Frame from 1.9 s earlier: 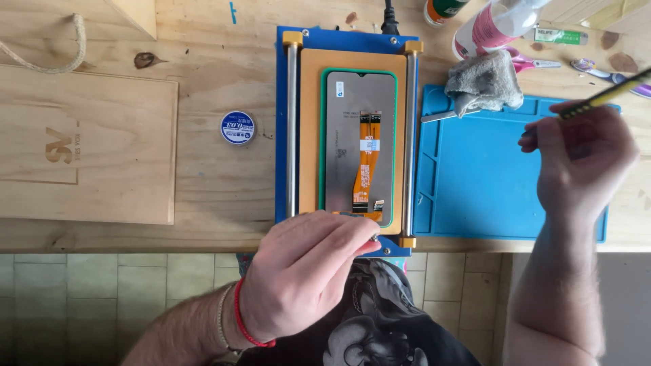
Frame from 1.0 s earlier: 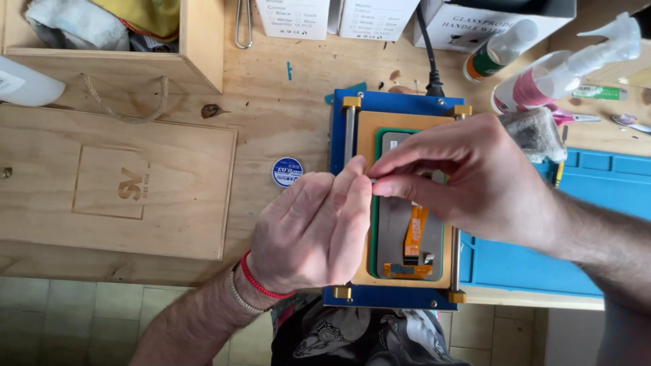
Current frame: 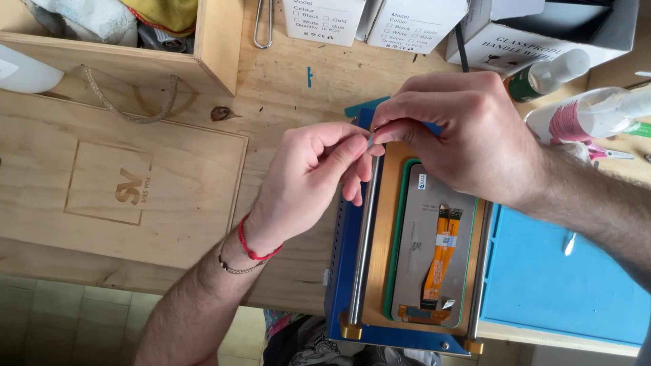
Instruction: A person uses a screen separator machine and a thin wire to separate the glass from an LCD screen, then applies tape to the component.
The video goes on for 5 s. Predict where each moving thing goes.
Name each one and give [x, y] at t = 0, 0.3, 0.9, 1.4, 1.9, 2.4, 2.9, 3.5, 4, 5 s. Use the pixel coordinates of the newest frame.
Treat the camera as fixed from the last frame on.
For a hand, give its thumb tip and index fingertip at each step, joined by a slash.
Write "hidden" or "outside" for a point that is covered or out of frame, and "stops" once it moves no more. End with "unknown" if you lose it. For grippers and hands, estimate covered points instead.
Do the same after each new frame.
silver metal rod handle: [367, 140] [366, 137] [354, 145] [243, 126] [232, 111] [231, 120] [224, 122] [255, 130] [233, 185] outside
round wire spool with blue label: [300, 190] [300, 190] [300, 190] [300, 190] [300, 190] [300, 190] [300, 190] [300, 190] [275, 194] outside
tiny metal screw: hidden hidden hidden hidden hidden hidden [277, 101] [297, 118] [311, 130] [311, 130]
left hand: [360, 136]/[374, 153] [364, 139]/[370, 147] [344, 151]/[352, 175] [315, 126]/[265, 135] [293, 111]/[251, 124] [277, 111]/[247, 129] [271, 111]/[235, 131] [298, 158]/[266, 154] [292, 193]/[247, 199] outside
right hand: [369, 127]/[374, 125] [370, 124]/[375, 126] [354, 115]/[355, 115] [325, 127]/[321, 134] [288, 108]/[297, 108] [286, 102]/[274, 92] [318, 90]/[302, 76] [316, 142]/[321, 125] [308, 123]/[319, 111] outside

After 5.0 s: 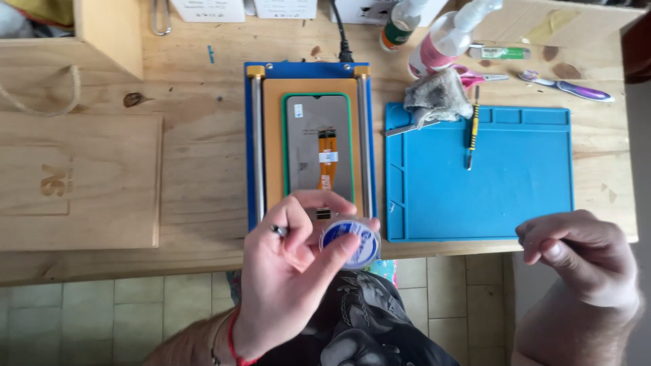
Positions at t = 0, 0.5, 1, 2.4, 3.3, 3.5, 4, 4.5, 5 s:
silver metal rod handle: [279, 232] [436, 326] [418, 274] [368, 225] [384, 244] stops
round wire spool with blue label: [349, 244] [397, 290] [427, 319] [428, 227] [431, 238] [430, 238] [428, 238] [440, 236] [441, 233]
pink-handled scissors: [476, 77] [476, 77] [476, 77] [533, 234] [480, 207] [478, 206] [466, 206] [474, 209] [476, 213]
left hand: [349, 245]/[297, 258] [449, 364]/[416, 336] [446, 294]/[411, 295] [433, 235]/[380, 229] [445, 246]/[389, 242] [445, 244]/[388, 242] [445, 251]/[387, 247] [433, 230]/[386, 249] [435, 229]/[388, 248]
right hand: [548, 253]/[534, 263] [559, 293]/[553, 305] [499, 83]/[494, 81] [591, 240]/[564, 199] [520, 189]/[494, 173] [514, 186]/[488, 171] [492, 182]/[473, 172] [502, 182]/[480, 171] [503, 191]/[481, 177]

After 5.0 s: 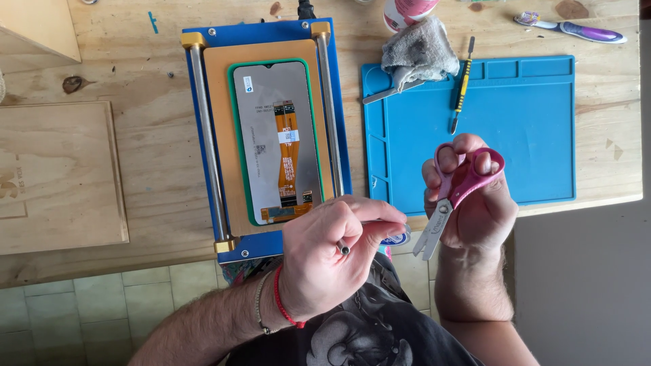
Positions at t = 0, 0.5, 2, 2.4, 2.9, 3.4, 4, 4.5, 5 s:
silver metal rod handle: [343, 248] [337, 262] [255, 207] [195, 104] [203, 89] [176, 99] [142, 73] [133, 100] [139, 85]
pink-handled scissors: [455, 193] [465, 204] [399, 7] outside outside outside [442, 147] [442, 180] [462, 167]
left hand: [401, 221]/[343, 249] [399, 227]/[344, 260] [298, 105]/[275, 146] outside/[193, 58] outside/[211, 14] outside/[179, 29] outside/[126, 57] outside/[127, 71] outside/[118, 56]
right hand: [485, 166]/[460, 151] [504, 174]/[466, 156] outside outside outside outside [472, 165]/[469, 133] [461, 191]/[466, 167] [486, 179]/[466, 158]

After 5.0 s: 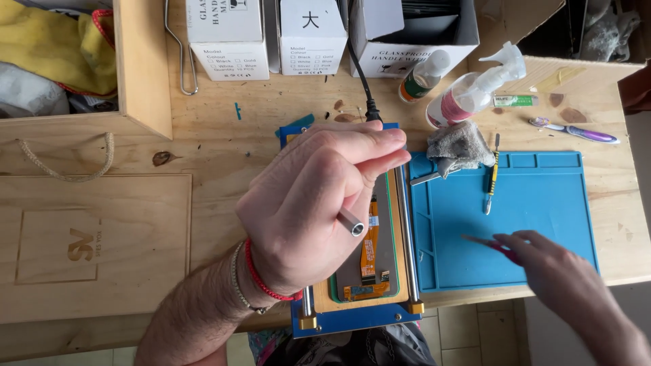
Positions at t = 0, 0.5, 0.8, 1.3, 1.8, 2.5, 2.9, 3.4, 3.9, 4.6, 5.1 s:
silver metal rod handle: [351, 223] [333, 188] [361, 221] [317, 175] [288, 131] [183, 114] [229, 134] [274, 155] [288, 165] [283, 166] [346, 163]
round wire spool with blue label: hidden [386, 142] [386, 141] [386, 141] [389, 150] [302, 132] [380, 139] [405, 176] [392, 189] [427, 179] [448, 169]
pink-handled scissors: [498, 247] [482, 246] [475, 177] [585, 197] [468, 233] [468, 233] [468, 233] [468, 233] hidden hidden hidden
left hand: [386, 147]/[346, 206] [388, 128]/[329, 193] [398, 145]/[348, 210] [383, 123]/[321, 181] [382, 121]/[312, 157] [244, 98]/[207, 128] [236, 185]/[212, 136] [271, 164]/[272, 180] [370, 163]/[307, 183] [366, 160]/[302, 172] [345, 169]/[356, 173]
right hand: [519, 259]/[500, 238] [524, 291]/[426, 268] [500, 217]/[418, 201] [555, 215]/[542, 180] [496, 232]/[472, 204] [310, 141]/[308, 114] [390, 152]/[387, 118] [417, 180]/[411, 148] [398, 185]/[379, 167] [379, 166]/[384, 154] [399, 158]/[405, 161]

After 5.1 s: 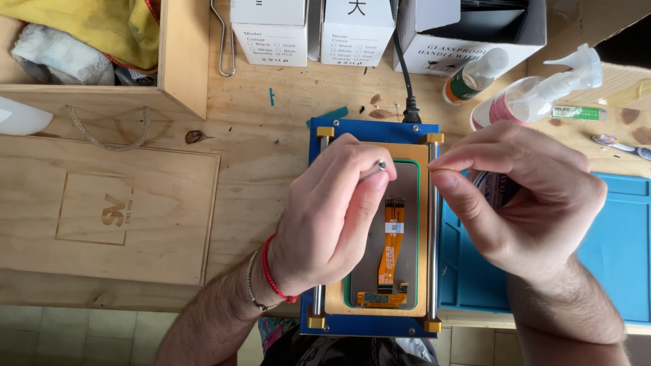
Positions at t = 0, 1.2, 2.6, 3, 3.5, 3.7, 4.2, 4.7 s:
silver metal rod handle: [374, 169] [368, 220] [341, 187] [339, 187] [392, 185] [393, 185] [410, 191] [410, 195]
round wire spool with blue label: [490, 188] [471, 204] [455, 214] [458, 216] [481, 202] [481, 200] [484, 202] [479, 205]
left hand: [372, 176]/[384, 180] [386, 188]/[395, 194] [394, 192]/[396, 195] [396, 193]/[396, 195] [380, 183]/[407, 170] [388, 184]/[404, 173] [400, 187]/[410, 183] [403, 193]/[411, 185]
right hand: [434, 168]/[441, 173] [414, 202]/[431, 185] [401, 201]/[409, 180] [409, 198]/[415, 187] [427, 191]/[432, 185] [430, 188]/[432, 183] [436, 183]/[434, 181] [428, 189]/[426, 176]

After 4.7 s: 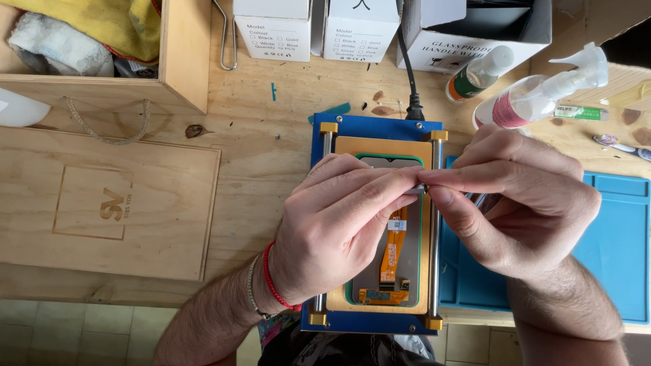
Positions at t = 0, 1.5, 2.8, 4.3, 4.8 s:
silver metal rod handle: [415, 190] [379, 228] [323, 232] [403, 198] [406, 198]
round wire spool with blue label: [484, 201] [461, 198] [453, 202] [537, 214] [535, 214]
left hand: [407, 188]/[416, 180] [419, 207]/[412, 205] [385, 191]/[384, 188] [386, 188]/[398, 194] [390, 189]/[404, 196]
right hand: [433, 185]/[430, 172] [417, 181]/[436, 169] [440, 215]/[413, 207] [476, 201]/[479, 211] [472, 200]/[475, 209]

